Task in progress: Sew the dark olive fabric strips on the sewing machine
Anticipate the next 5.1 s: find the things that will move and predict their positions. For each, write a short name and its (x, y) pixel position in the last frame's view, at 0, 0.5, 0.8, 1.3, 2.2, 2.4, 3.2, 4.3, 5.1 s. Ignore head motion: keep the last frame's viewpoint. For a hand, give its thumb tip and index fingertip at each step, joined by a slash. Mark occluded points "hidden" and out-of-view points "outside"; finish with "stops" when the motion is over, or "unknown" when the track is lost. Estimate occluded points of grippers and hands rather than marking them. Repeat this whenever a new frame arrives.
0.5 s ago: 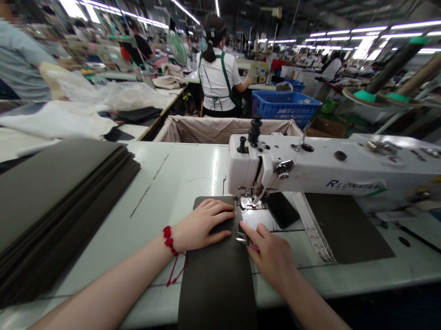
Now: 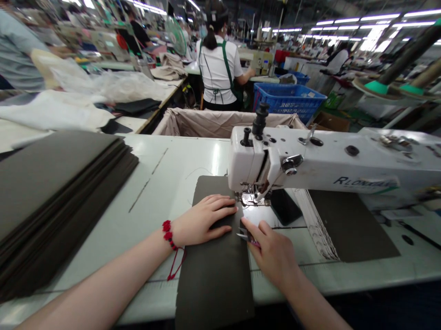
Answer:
dark olive fabric strip: (216, 237) (218, 217) (219, 204) (216, 179) (216, 169) (215, 169) (215, 168) (214, 167) (166, 277)
small thread snips: (248, 237) (247, 237) (247, 238) (250, 238) (251, 238) (251, 239) (250, 237) (251, 237) (267, 283)
left hand: (230, 229)/(241, 212) (230, 227)/(241, 212) (229, 227)/(241, 212) (229, 224)/(240, 212) (230, 218)/(239, 204) (230, 218)/(239, 203) (230, 218)/(240, 204) (219, 196)/(223, 181) (199, 321)/(204, 275)
right hand: (253, 239)/(244, 220) (254, 239)/(244, 221) (254, 240)/(244, 221) (255, 240)/(244, 221) (255, 240)/(244, 222) (255, 240)/(245, 222) (254, 239)/(245, 222) (254, 240)/(247, 223) (268, 272)/(253, 251)

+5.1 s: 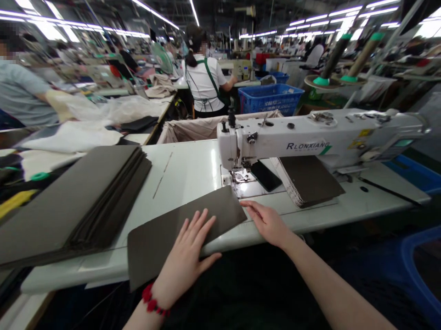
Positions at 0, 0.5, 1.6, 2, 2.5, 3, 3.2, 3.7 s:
dark olive fabric strip: (186, 231) (188, 231) (195, 231) (194, 230) (193, 230) (192, 233) (194, 233) (208, 286)
small thread snips: (254, 223) (264, 241) (270, 250) (259, 251) (262, 242) (264, 249) (249, 248) (289, 212)
left hand: (212, 250)/(211, 223) (210, 251)/(220, 237) (246, 251)/(251, 250) (248, 251)/(251, 250) (235, 274)/(238, 276) (155, 325)/(165, 308) (152, 283)/(159, 257) (134, 257)/(139, 255)
right hand: (250, 211)/(241, 203) (253, 249)/(250, 243) (268, 251)/(271, 256) (255, 252)/(260, 261) (258, 246)/(263, 256) (254, 251)/(253, 238) (248, 247)/(235, 232) (270, 216)/(268, 212)

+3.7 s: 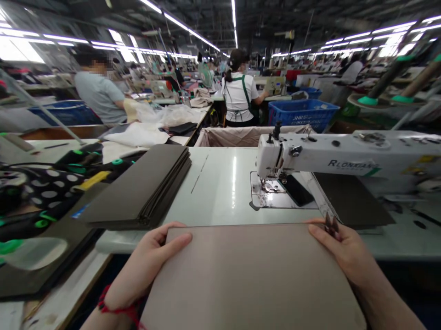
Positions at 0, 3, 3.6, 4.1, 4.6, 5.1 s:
dark olive fabric strip: (350, 196) (350, 196) (350, 196) (350, 196) (350, 196) (331, 201)
small thread snips: (331, 227) hidden (293, 263) (310, 251) (328, 237) (349, 222)

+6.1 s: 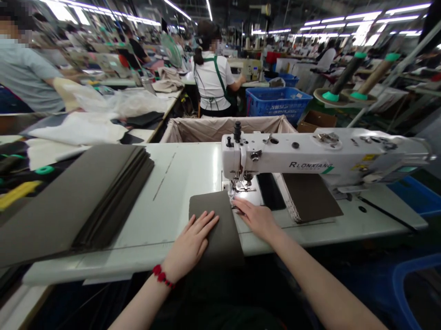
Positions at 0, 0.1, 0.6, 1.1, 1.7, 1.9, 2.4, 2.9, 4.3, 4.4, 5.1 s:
dark olive fabric strip: (215, 229) (216, 230) (221, 244) (220, 243) (223, 242) (223, 240) (220, 228) (220, 208) (216, 171) stops
left hand: (206, 235)/(219, 218) (213, 233)/(220, 215) (222, 225)/(228, 204) (221, 224)/(228, 204) (221, 221)/(227, 202) (221, 221)/(226, 202) (221, 220)/(225, 203) (220, 220)/(225, 203) (223, 209)/(223, 191) stops

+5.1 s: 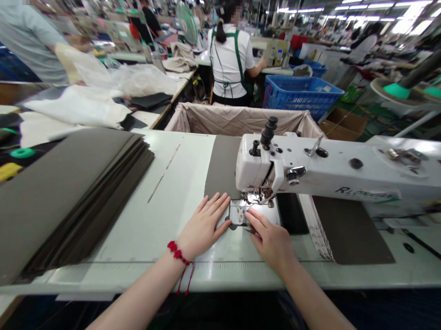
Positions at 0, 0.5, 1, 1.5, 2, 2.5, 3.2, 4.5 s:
dark olive fabric strip: (223, 168) (224, 168) (224, 168) (224, 168) (213, 199) (191, 247) (194, 259) (199, 261)
small thread snips: (252, 232) (251, 231) (251, 229) (251, 229) (250, 229) (286, 301) (270, 285) (271, 285)
right hand: (255, 232)/(246, 214) (255, 231)/(246, 214) (255, 231)/(246, 215) (255, 231)/(247, 214) (255, 231)/(246, 215) (279, 304)/(281, 311) (269, 294)/(271, 300) (273, 292)/(273, 300)

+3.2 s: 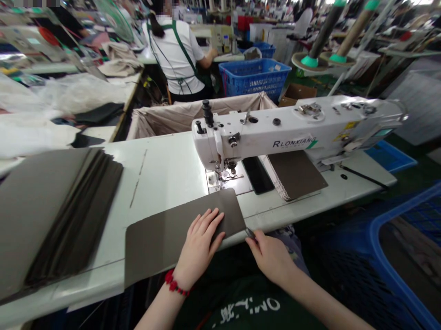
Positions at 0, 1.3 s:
left hand: (222, 233)/(226, 216) (246, 227)/(245, 231)

